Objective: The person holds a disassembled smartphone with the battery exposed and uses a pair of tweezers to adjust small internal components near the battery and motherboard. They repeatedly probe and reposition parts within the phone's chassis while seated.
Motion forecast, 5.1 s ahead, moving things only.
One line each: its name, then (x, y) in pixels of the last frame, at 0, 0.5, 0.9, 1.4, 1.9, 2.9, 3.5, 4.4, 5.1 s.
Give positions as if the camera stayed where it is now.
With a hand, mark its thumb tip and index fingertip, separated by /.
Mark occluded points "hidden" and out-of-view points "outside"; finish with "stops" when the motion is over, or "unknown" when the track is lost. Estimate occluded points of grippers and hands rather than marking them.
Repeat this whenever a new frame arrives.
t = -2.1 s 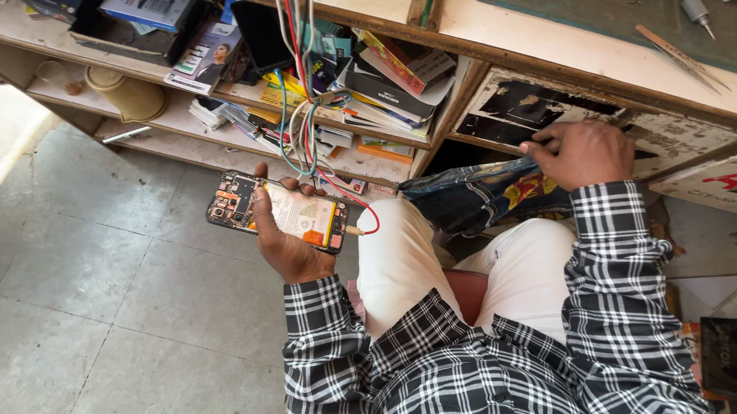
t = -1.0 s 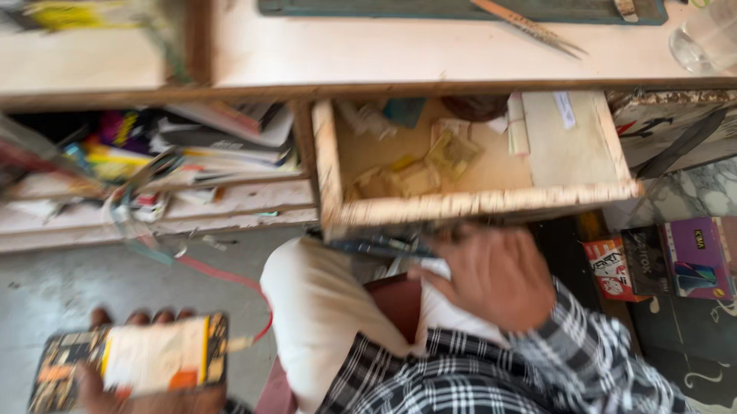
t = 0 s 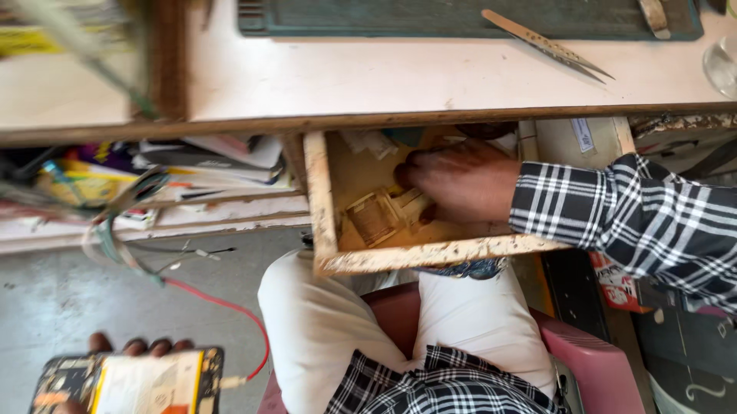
disassembled smartphone: (129, 385) (138, 376) (135, 366) (146, 356) (135, 362) (132, 365) (139, 363) (159, 355) (160, 355)
chipped white wooden drawer: (472, 224) (471, 270) hidden hidden hidden hidden hidden hidden hidden
folded banknotes: (388, 212) (391, 288) (385, 160) hidden hidden hidden hidden hidden hidden
red charging cable: (213, 300) (204, 296) (195, 300) (191, 307) (180, 319) (173, 328) (178, 328) (192, 321) (186, 321)
left hand: (72, 394)/(103, 344) (84, 386)/(114, 326) (77, 372)/(104, 310) (89, 360)/(112, 302) (73, 369)/(93, 307) (64, 375)/(89, 309) (63, 381)/(102, 309) (83, 367)/(125, 296) (87, 368)/(127, 296)
right hand: (432, 218)/(408, 178) (413, 253)/(421, 237) (414, 104)/(420, 95) unknown

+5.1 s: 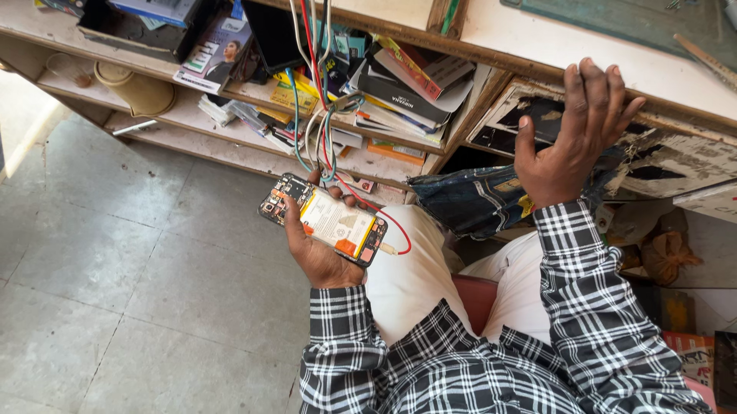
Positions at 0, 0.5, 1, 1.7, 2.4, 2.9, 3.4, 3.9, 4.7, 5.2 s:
disassembled smartphone: (322, 221) (324, 220) (328, 218) (329, 216) (314, 218) (310, 220) (312, 219) (287, 222) (410, 225) (413, 230)
red charging cable: (358, 198) (359, 199) (358, 197) (331, 173) (355, 198) (358, 201) (356, 203) (327, 177) stops
left hand: (284, 203)/(317, 171) (285, 202)/(317, 171) (291, 199)/(322, 169) (298, 194)/(322, 166) (274, 209)/(296, 169) (273, 213)/(290, 174) (270, 217)/(293, 174) (237, 231)/(261, 173) (371, 198)/(430, 204) (378, 202)/(435, 205)
right hand: (527, 115)/(569, 70) (528, 116)/(571, 70) (478, 148)/(500, 108) (379, 247)/(370, 215) (388, 246)/(399, 228) (381, 245)/(387, 234) (384, 243)/(390, 237) (359, 263)/(355, 241) (421, 209)/(426, 198) (424, 212)/(428, 202)

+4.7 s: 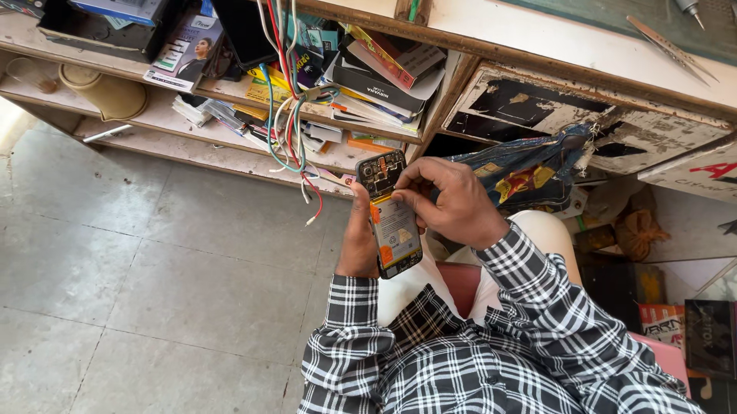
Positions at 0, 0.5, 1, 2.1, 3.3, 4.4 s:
disassembled smartphone: (389, 214) (392, 218) (392, 217) (354, 203) (360, 212) (366, 213)
left hand: (350, 188)/(408, 192) (356, 192)/(413, 193) (360, 195)/(412, 197) (298, 192)/(361, 154) (346, 183)/(368, 176) (349, 180)/(381, 172)
right hand: (399, 196)/(403, 186) (402, 199)/(405, 190) (401, 197)/(408, 191) (412, 233)/(406, 224) (399, 253)/(396, 239) (405, 242)/(402, 230)

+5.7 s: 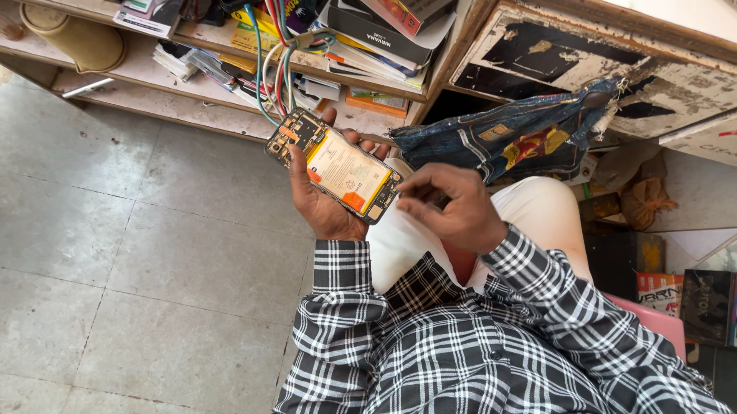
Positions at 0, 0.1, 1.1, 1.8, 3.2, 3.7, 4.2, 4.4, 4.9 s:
disassembled smartphone: (334, 167) (329, 167) (331, 166) (432, 204) (510, 198) stops
metal tweezers: hidden hidden hidden outside (732, 372) (703, 389) (708, 376) (704, 383) outside
left hand: (287, 151)/(329, 109) (283, 152)/(319, 108) (304, 155)/(328, 121) (422, 191)/(444, 161) (504, 168)/(553, 139) (503, 167)/(552, 143) (503, 167)/(554, 144) (501, 167)/(553, 143) (504, 172)/(560, 135)
right hand: (401, 205)/(401, 190) (395, 212)/(394, 187) (389, 220)/(394, 184) outside (582, 291)/(604, 287) (564, 301)/(596, 302) (564, 295)/(596, 292) (565, 299)/(596, 297) (618, 287)/(640, 276)

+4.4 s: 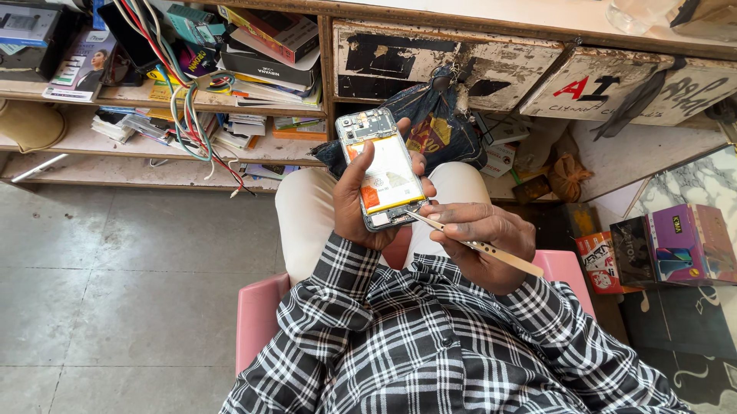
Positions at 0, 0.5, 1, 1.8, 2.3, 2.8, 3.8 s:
metal tweezers: (474, 243) (507, 218) (492, 234) (471, 245) (469, 244) stops
right hand: (434, 238)/(449, 227) (471, 218)/(484, 204) (451, 237)/(461, 225) (429, 242)/(443, 229) stops

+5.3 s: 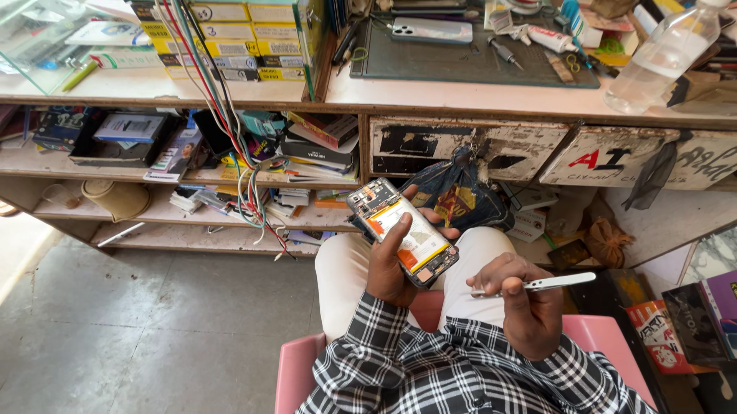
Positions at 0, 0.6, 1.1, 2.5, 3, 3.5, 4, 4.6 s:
disassembled smartphone: (403, 232) (396, 229) (449, 260) (446, 286) (448, 286) (452, 286) (447, 289) (448, 295)
metal tweezers: (534, 285) (482, 263) (553, 242) (553, 243) (557, 255) (547, 266) (543, 264) (552, 249)
left hand: (404, 215)/(411, 188) (405, 220)/(391, 175) (464, 293)/(454, 203) (456, 253)/(475, 228) (458, 256)/(475, 241) (466, 253)/(478, 245) stops
right hand: (513, 281)/(492, 290) (472, 258)/(452, 280) (527, 240)/(513, 261) (524, 241)/(515, 230) (517, 248)/(515, 238) (505, 250)/(506, 240) (499, 253)/(501, 240) (509, 253)/(508, 243)

